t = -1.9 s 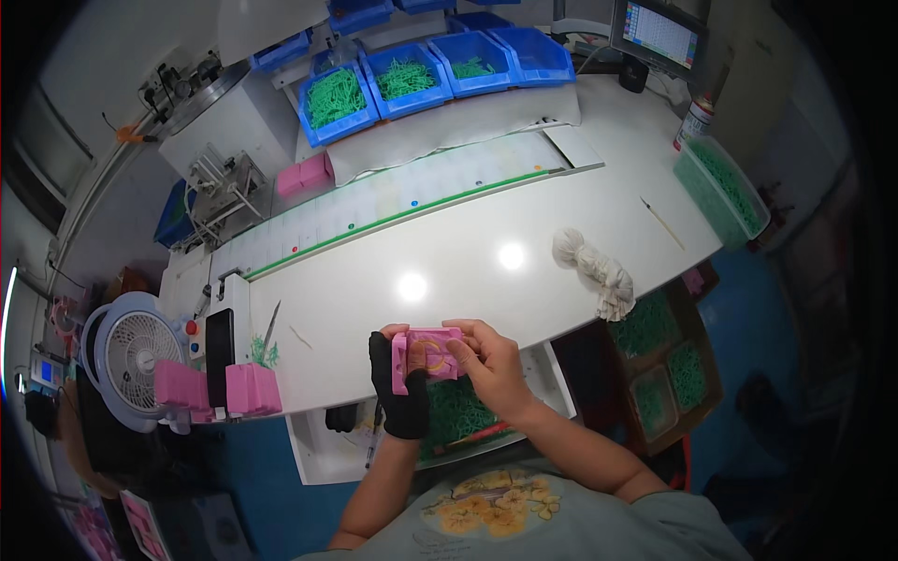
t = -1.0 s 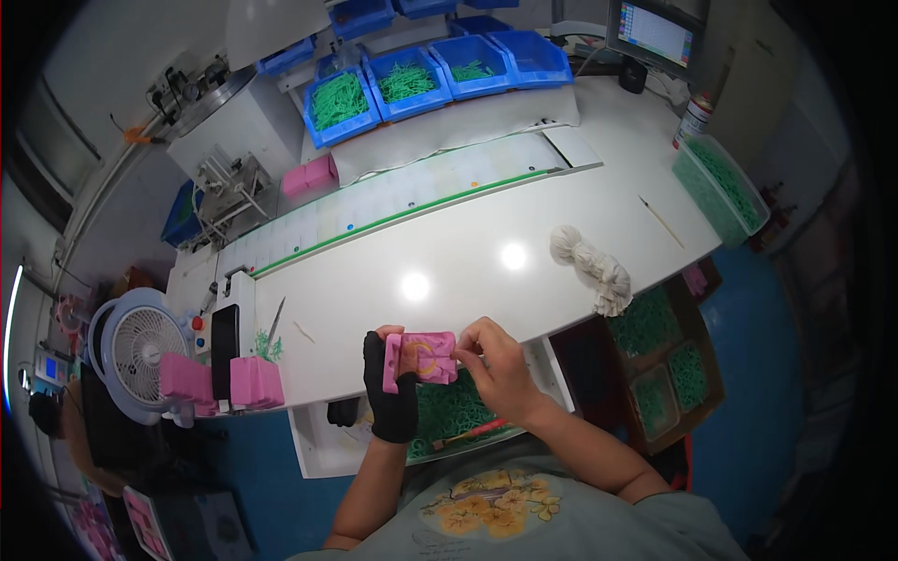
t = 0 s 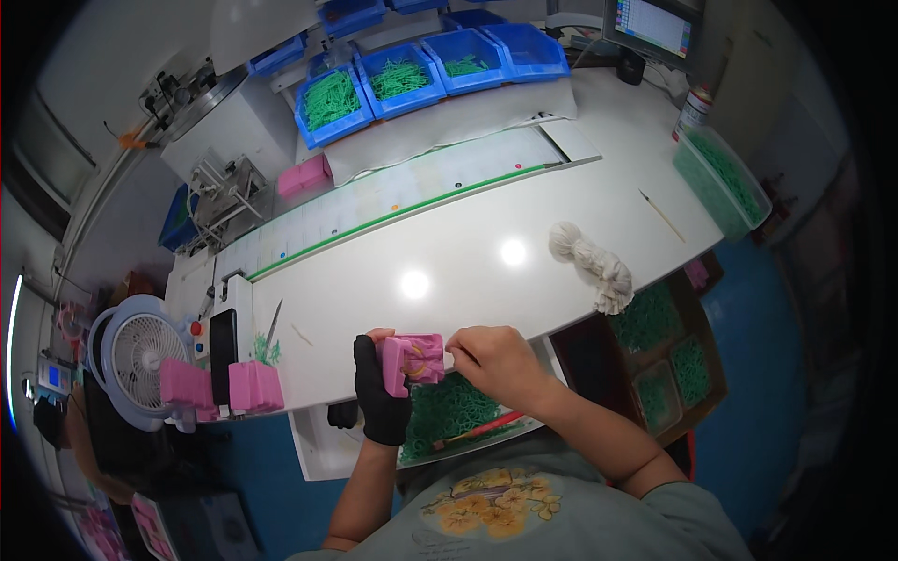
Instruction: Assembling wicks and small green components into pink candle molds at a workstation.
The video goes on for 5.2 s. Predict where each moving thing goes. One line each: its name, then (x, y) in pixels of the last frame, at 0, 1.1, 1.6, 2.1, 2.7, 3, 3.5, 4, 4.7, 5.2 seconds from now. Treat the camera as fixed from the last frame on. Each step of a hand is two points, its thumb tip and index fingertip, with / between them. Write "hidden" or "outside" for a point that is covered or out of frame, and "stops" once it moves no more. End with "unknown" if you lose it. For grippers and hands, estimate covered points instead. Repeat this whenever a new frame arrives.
pink mold: (414, 360) (418, 353) (440, 368) (416, 370) (438, 361) (433, 358) (453, 342) (344, 198) (307, 193) (307, 193)
left hand: (400, 359)/(392, 336) (409, 350)/(395, 338) (442, 385)/(416, 353) (401, 372)/(412, 356) (440, 368)/(427, 349) (439, 381)/(423, 366) (455, 360)/(459, 303) (356, 227)/(341, 186) (389, 207)/(392, 178) (507, 134)/(498, 113)
right hand: (458, 346)/(458, 350) (429, 349)/(431, 343) (448, 341)/(445, 338) (440, 377)/(436, 351) (445, 371)/(446, 348) (440, 365)/(444, 345) (453, 322)/(454, 301) (563, 299)/(558, 295) (619, 267)/(624, 241) (577, 134)/(567, 128)

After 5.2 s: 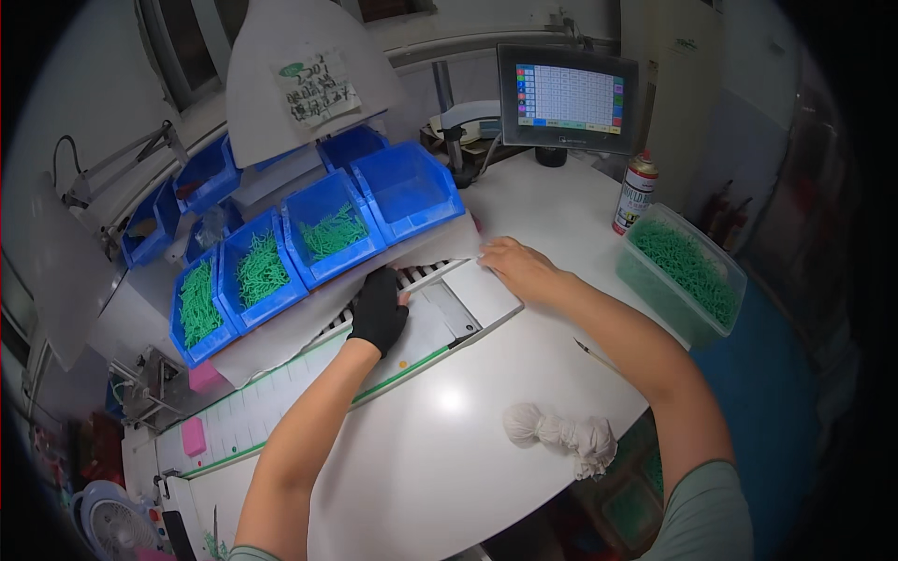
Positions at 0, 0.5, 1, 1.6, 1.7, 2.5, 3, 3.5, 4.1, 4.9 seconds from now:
row of pink molds: hidden hidden hidden (512, 294) (523, 310) (373, 471) (326, 496) (323, 502) stops
pink mold: hidden hidden hidden (541, 264) (551, 280) (437, 432) (421, 452) (404, 539) outside (373, 560)
left hand: (407, 294)/(394, 268) (420, 266)/(411, 255) (426, 255)/(420, 253) (530, 328)/(489, 304) (540, 350)/(498, 322) (366, 509)/(329, 452) (308, 525)/(273, 479) outside/(331, 552) outside/(355, 560) outside/(364, 560)
right hand: (493, 270)/(480, 264) (450, 217)/(452, 207) (453, 227)/(463, 200) (536, 248)/(532, 251) (547, 264)/(540, 265) (443, 412)/(436, 405) (439, 474)/(407, 423) (418, 557)/(396, 517) outside/(364, 556) outside/(372, 544)

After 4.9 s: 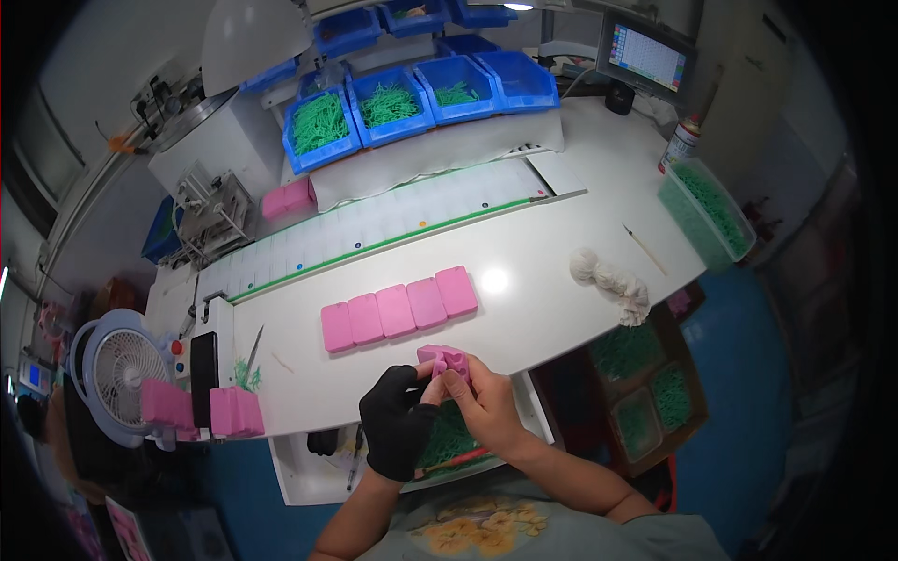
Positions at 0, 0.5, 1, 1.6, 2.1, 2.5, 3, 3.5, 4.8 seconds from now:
pink mold: (443, 365) (454, 366) (426, 393) (414, 405) (421, 411) (408, 418) (396, 418) (405, 407) (382, 377)
small green looped component: hidden (457, 368) (428, 389) (420, 399) (427, 406) (413, 414) (421, 420) (419, 406) (402, 374)
left hand: (440, 380)/(433, 365) (447, 381)/(442, 366) (457, 417)/(404, 378) (444, 429)/(391, 390) (434, 432)/(398, 398) (433, 453)/(383, 402) (338, 435)/(414, 391) (397, 436)/(420, 372) (363, 397)/(384, 329)
right hand: (446, 373)/(443, 350) (463, 370)/(465, 339) (441, 381)/(424, 373) (435, 402)/(430, 399) (439, 406)/(435, 406) (434, 393)/(432, 397) (438, 409)/(431, 407) (438, 387)/(443, 390) (416, 372)/(424, 377)

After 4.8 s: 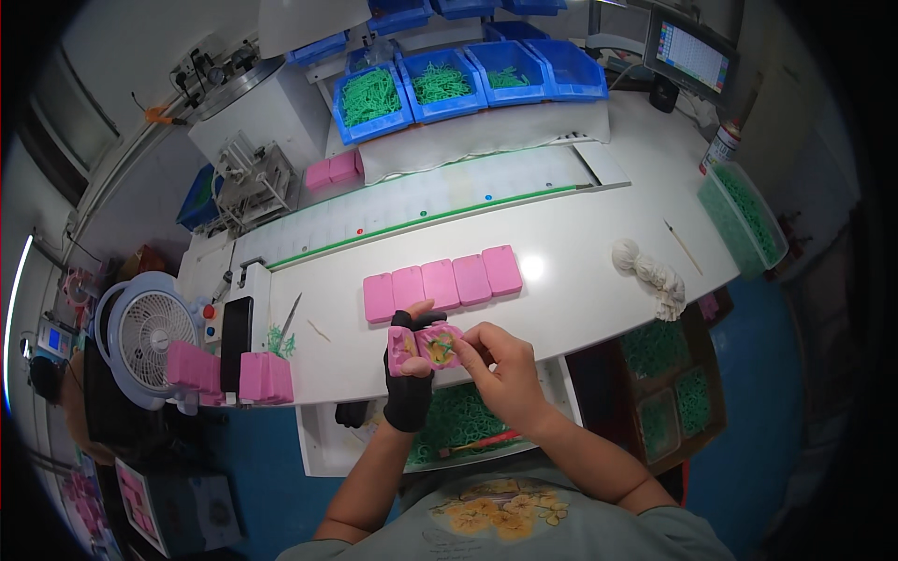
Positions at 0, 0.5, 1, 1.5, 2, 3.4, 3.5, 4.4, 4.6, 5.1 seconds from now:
pink mold: (422, 349) (426, 351) (423, 346) (433, 356) (442, 353) stops
small green looped component: (442, 348) (448, 352) (451, 350) (481, 323) (475, 342) (467, 354) (466, 354) (457, 363) (461, 364) (468, 364)
left hand: (404, 367)/(426, 303) (409, 351)/(432, 306) (399, 344)/(429, 309) (463, 370)/(413, 336) (487, 381)/(447, 324) (470, 361)/(459, 347) (470, 361)/(459, 348) (463, 369)/(456, 358) (461, 371)/(456, 358) (470, 374)/(462, 356)
right hand: (456, 347)/(464, 353) (462, 350)/(467, 353) (460, 357)/(467, 358) (501, 324)/(492, 332) (496, 341)/(485, 351) (479, 359)/(472, 364) stops

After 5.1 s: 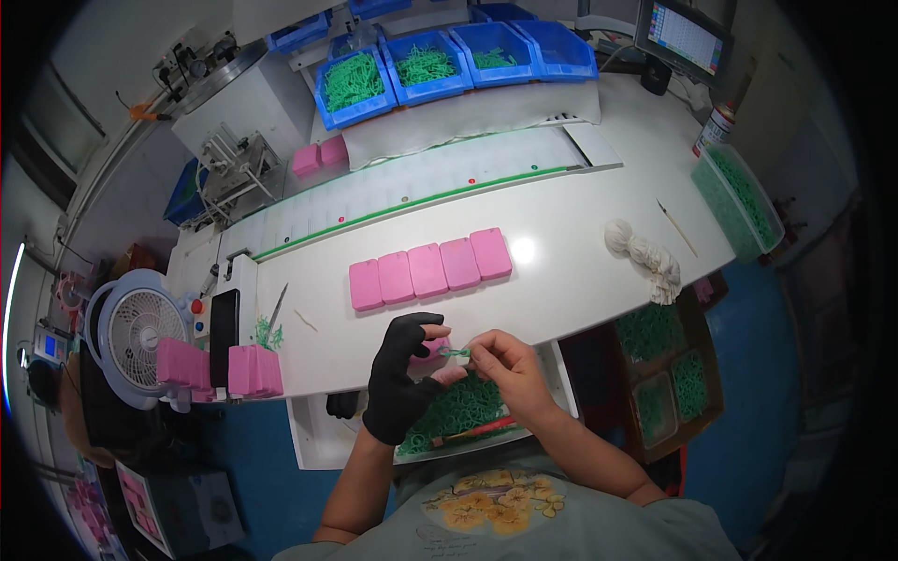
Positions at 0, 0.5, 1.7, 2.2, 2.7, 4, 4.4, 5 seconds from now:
pink mold: (431, 348) (435, 337) (418, 341) (425, 335) (408, 334) (441, 357) (439, 353) (447, 363)
knotted white cloth pouch: (645, 255) (645, 255) (645, 255) (585, 274) (438, 332) (576, 289) stops
left hand: (459, 363)/(450, 343) (454, 366)/(455, 347) (419, 367)/(404, 313) (436, 354)/(405, 324) (439, 358)/(402, 322) (437, 341)/(431, 335) (438, 336)/(423, 332) (456, 354)/(431, 340)
right hand: (474, 350)/(466, 353) (476, 356)/(475, 350) (753, 190)/(758, 184) (590, 294)/(585, 259) (477, 344)/(448, 326) (461, 350)/(466, 346) (460, 347)/(468, 338) (466, 344)/(463, 342)

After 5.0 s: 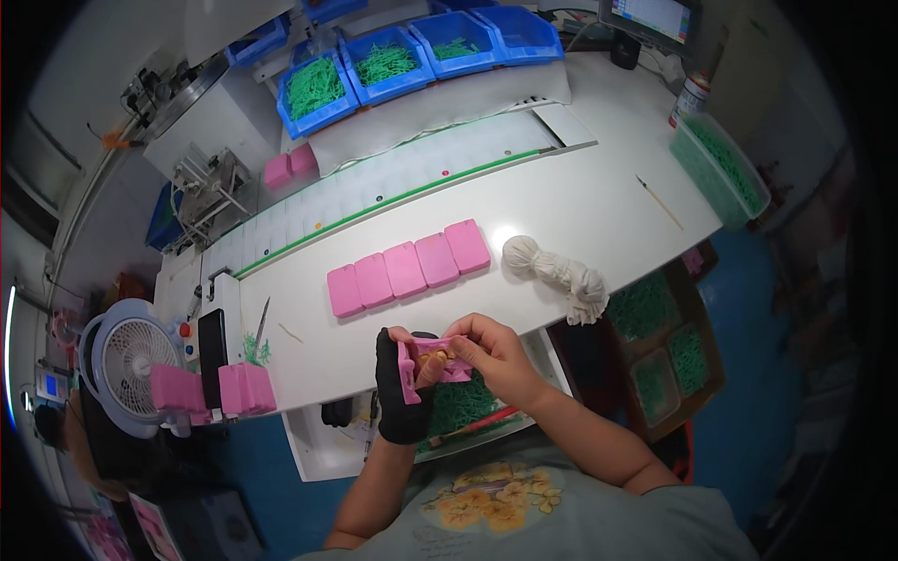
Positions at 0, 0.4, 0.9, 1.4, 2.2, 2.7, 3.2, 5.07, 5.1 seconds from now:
pink mold: (432, 363) (437, 347) (430, 345) (443, 349) (431, 360) (422, 363) (419, 359) (404, 175) (423, 168)
left hand: (439, 353)/(414, 341) (438, 347)/(417, 331) (428, 340)/(418, 333) (455, 362)/(434, 333) (440, 373)/(418, 340) (417, 364)/(411, 352) (413, 364)/(407, 352) (407, 200)/(394, 161) (430, 193)/(416, 153)
right hand: (449, 342)/(446, 339) (453, 326)/(454, 321) (444, 332)/(449, 317) (450, 332)/(452, 312) (450, 351)/(440, 323) (433, 372)/(431, 348) (429, 367)/(438, 338) (571, 257)/(578, 232) (560, 263)/(568, 240)

